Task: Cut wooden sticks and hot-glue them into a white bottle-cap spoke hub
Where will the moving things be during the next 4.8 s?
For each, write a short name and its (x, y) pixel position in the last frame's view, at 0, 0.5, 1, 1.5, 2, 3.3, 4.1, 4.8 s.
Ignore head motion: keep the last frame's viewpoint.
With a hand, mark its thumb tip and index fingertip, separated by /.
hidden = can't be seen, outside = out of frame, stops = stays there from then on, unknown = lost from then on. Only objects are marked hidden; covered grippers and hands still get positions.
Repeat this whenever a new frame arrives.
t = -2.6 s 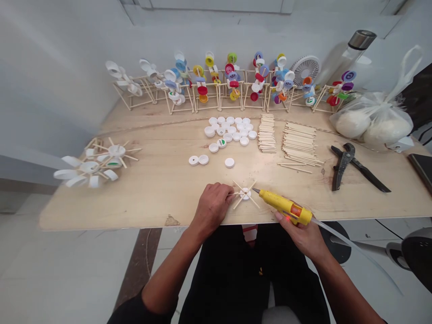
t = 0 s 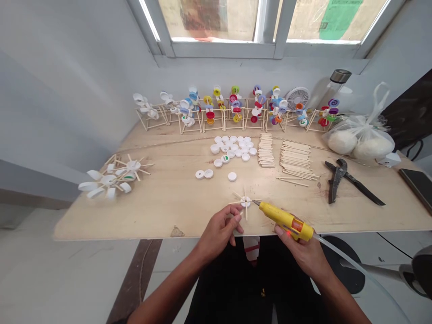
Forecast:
yellow hot glue gun: (287, 221) (286, 218) (277, 224) (276, 223) (277, 223) (282, 218) (286, 211) (286, 212)
short wooden stick: (239, 209) (231, 203) (240, 206) (240, 207) (240, 207) (234, 203) (239, 200) (239, 201)
left hand: (245, 214)/(241, 220) (235, 202)/(232, 209) (241, 209)/(241, 209) (241, 210)/(241, 209) (242, 211)/(241, 210) (234, 207)/(235, 207) (236, 204)/(238, 205) (237, 203)/(239, 204)
right hand: (276, 228)/(275, 223) (274, 226)/(273, 223) (267, 230)/(270, 233) (266, 229)/(275, 238) (267, 229)/(277, 237) (272, 225)/(274, 226) (276, 216)/(273, 212) (276, 216)/(273, 215)

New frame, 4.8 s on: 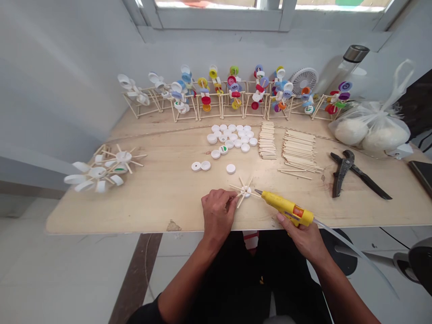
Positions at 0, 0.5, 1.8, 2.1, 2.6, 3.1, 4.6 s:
left hand: (236, 198)/(238, 199) (236, 198)/(238, 198) (240, 211)/(240, 207) (230, 199)/(234, 199) (231, 193)/(240, 192) (248, 165)/(248, 170) (225, 188)/(228, 189)

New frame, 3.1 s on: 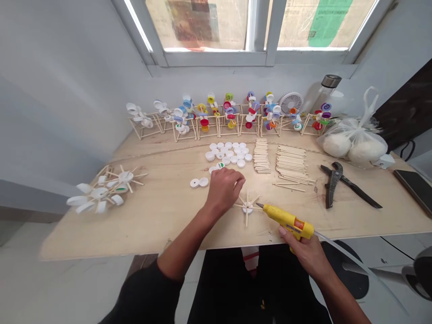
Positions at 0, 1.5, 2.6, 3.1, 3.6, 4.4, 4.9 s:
yellow hot glue gun: (290, 221) (289, 221) (288, 223) (280, 231) (276, 233) stops
short wooden stick: hidden (226, 201) (219, 204) (236, 216) (239, 220) stops
left hand: (243, 180)/(243, 185) (223, 203)/(225, 204) (214, 205)/(213, 208) (236, 220)/(232, 223) (240, 220)/(239, 220) stops
right hand: (280, 226)/(276, 221) (279, 227)/(275, 220) (277, 229)/(275, 225) (271, 239)/(270, 233) (267, 243)/(276, 250) stops

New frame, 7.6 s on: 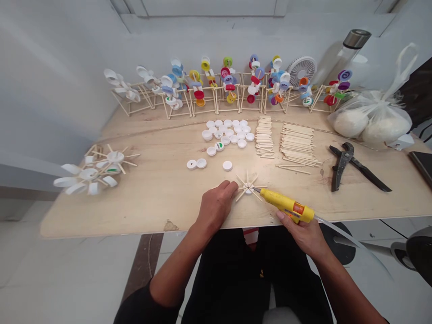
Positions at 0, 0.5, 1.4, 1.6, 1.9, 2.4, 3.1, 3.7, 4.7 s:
yellow hot glue gun: (288, 205) (288, 205) (290, 208) (289, 208) (286, 212) (280, 219) (280, 217) (291, 210) (281, 214)
short wooden stick: hidden hidden (223, 191) (222, 192) (233, 202) (239, 205) (239, 204) (233, 191) (240, 200)
left hand: (232, 192)/(235, 197) (235, 191)/(237, 193) (217, 193)/(219, 197) (215, 196)/(218, 200) (232, 209)/(232, 205) (240, 210)/(240, 206) (240, 211)/(239, 206) (236, 195)/(233, 190) (242, 204)/(241, 201)
right hand: (276, 210)/(273, 206) (277, 211)/(272, 205) (278, 215)/(275, 208) (276, 217)/(274, 207) (274, 221)/(273, 217) (269, 227)/(280, 234) (271, 223)/(283, 232) (279, 218)/(283, 224) (271, 220)/(280, 228)

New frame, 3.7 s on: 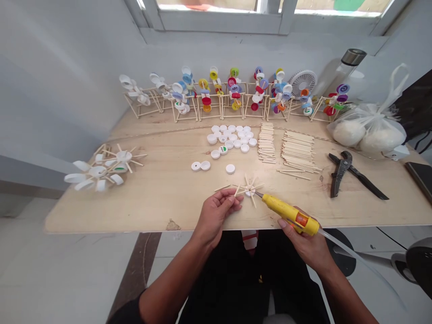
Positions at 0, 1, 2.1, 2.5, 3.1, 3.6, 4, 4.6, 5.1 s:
yellow hot glue gun: (291, 213) (281, 216) (288, 208) (288, 207) (288, 207) (288, 207) (287, 206) (293, 206) (295, 205)
short wooden stick: (236, 192) (243, 201) (240, 191) (241, 191) (241, 191) (242, 191) (243, 191) hidden hidden
left hand: (239, 197)/(236, 192) (245, 205)/(244, 202) (237, 201)/(241, 196) (234, 200)/(241, 195) (232, 199)/(240, 195) (235, 198)/(241, 195) (235, 197)/(241, 196) (249, 205)/(248, 188) unknown
right hand: (279, 221)/(283, 226) (271, 222)/(281, 230) (277, 215)/(278, 218) (276, 212)/(274, 211) (276, 213)/(274, 209) (276, 213)/(273, 209) (276, 213)/(274, 210) (282, 211)/(278, 205) (283, 210)/(280, 205)

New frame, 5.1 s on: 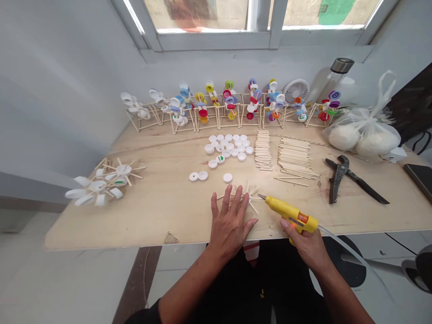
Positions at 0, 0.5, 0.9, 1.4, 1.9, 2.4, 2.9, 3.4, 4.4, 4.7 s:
yellow hot glue gun: (292, 214) (292, 214) (295, 214) (294, 219) (280, 213) (272, 210) (269, 208) (266, 205) (272, 204) (273, 206)
short wooden stick: (221, 197) (221, 197) (222, 198) (214, 187) stops
right hand: (280, 219)/(277, 214) (280, 220)/(278, 215) (282, 220)/(284, 225) (282, 227)/(281, 226) (276, 223)/(280, 227) (266, 218)/(280, 225) (264, 215)/(277, 221) (260, 211)/(273, 217) (266, 210)/(281, 216) (267, 212)/(282, 219)

